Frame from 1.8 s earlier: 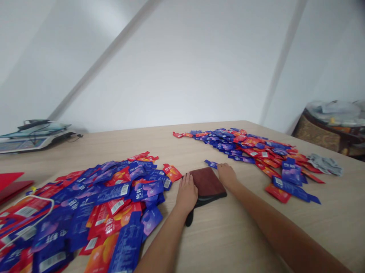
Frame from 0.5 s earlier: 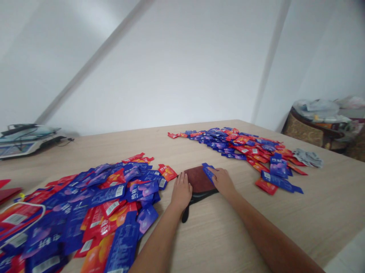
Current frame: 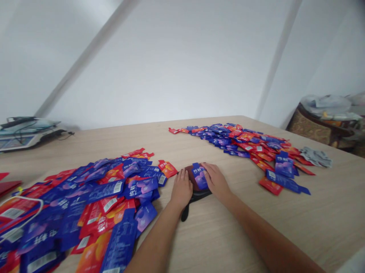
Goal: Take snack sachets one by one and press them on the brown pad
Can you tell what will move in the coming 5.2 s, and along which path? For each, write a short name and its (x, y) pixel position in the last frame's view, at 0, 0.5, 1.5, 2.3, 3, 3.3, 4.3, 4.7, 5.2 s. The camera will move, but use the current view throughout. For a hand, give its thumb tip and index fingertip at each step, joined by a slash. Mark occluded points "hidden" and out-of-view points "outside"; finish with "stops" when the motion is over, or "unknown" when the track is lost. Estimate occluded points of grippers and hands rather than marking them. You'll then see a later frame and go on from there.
blue snack sachet: (200, 177) (205, 171) (194, 176) (208, 179) (195, 168) (196, 171) (147, 170) stops
blue snack sachet: (238, 154) (238, 154) (238, 154) (238, 154) (238, 154) (238, 154) (238, 154) (236, 152) (213, 160)
right hand: (205, 173)/(199, 164) (203, 177)/(199, 170) (199, 181)/(192, 173) (210, 180)/(204, 168) (196, 173)/(195, 168) (192, 177)/(195, 166) (196, 153)/(196, 147) (238, 155)/(239, 150) (217, 162)/(215, 155)

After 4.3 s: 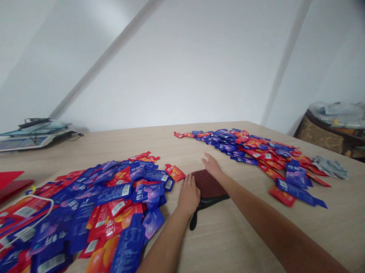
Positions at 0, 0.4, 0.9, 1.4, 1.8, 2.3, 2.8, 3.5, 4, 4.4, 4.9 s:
blue snack sachet: (246, 160) (244, 159) (221, 166) (205, 176) (203, 171) (208, 182) (209, 185) (206, 182) (206, 184) (207, 179) (214, 172)
right hand: (203, 158)/(203, 152) (246, 161)/(246, 156) (225, 168)/(223, 161) (205, 184)/(201, 174) (201, 176)/(201, 167) (212, 194)/(205, 179) (212, 184)/(206, 174) (206, 196)/(203, 180) (213, 176)/(211, 166) (209, 183)/(204, 177) (219, 177)/(214, 164)

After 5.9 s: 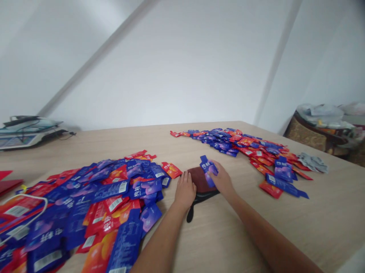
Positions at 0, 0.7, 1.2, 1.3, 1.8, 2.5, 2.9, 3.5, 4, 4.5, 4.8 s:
blue snack sachet: (209, 171) (142, 183) stops
blue snack sachet: hidden hidden (222, 156) (220, 159) (217, 162) (214, 174) (217, 171) (206, 173) (215, 168) (200, 180) (198, 169)
blue snack sachet: hidden hidden (211, 152) (209, 156) (215, 161) stops
right hand: (209, 172)/(209, 161) (220, 150)/(222, 141) (215, 158)/(216, 153) (214, 162)/(214, 157) (224, 163)/(219, 163) (210, 181)/(211, 175) (220, 170)/(219, 157) (205, 181)/(202, 174) (221, 175)/(215, 160) (201, 189)/(197, 181) (195, 175)/(194, 168)

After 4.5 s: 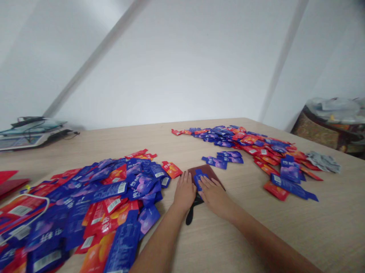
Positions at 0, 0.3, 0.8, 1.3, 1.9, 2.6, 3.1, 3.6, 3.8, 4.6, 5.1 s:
blue snack sachet: (200, 180) (199, 168) (203, 180) (205, 177) (199, 172) (183, 156) (156, 154) stops
blue snack sachet: (216, 162) (216, 162) (216, 162) (216, 162) (216, 162) (216, 162) (210, 161) (201, 170) (196, 174) (214, 174) (203, 196)
right hand: (200, 190)/(197, 181) (195, 174)/(194, 167) (209, 199)/(199, 181) (209, 183)/(203, 175) (196, 185)/(197, 170) (191, 158)/(189, 157) (214, 167)/(213, 159) unknown

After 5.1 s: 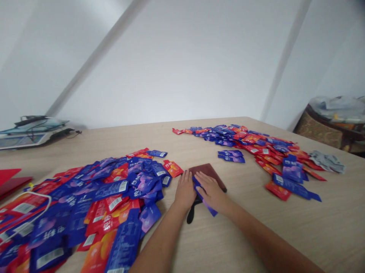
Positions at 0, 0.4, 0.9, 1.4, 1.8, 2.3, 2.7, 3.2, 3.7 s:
blue snack sachet: (205, 196) (207, 178) (201, 175) (198, 180) (204, 184) (196, 169) (203, 185) (201, 181) (198, 171)
right hand: (200, 186)/(196, 175) (205, 175)/(204, 167) (204, 186)/(199, 176) (204, 188)/(198, 175) (210, 173)/(207, 164) (196, 177)/(195, 168) (212, 202)/(203, 185) (205, 182)/(201, 172) (196, 180)/(198, 168)

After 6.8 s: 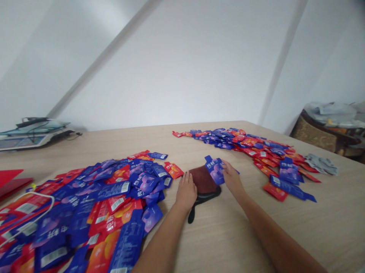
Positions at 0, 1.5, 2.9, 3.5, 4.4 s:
blue snack sachet: (216, 171) (223, 167) (209, 175) (199, 166) (117, 201)
blue snack sachet: (233, 169) (233, 169) (233, 169) (233, 169) (221, 164)
right hand: (226, 169)/(223, 159) (230, 176)/(227, 163) (216, 171)/(211, 163) (196, 170)/(199, 163) (222, 168)/(223, 160)

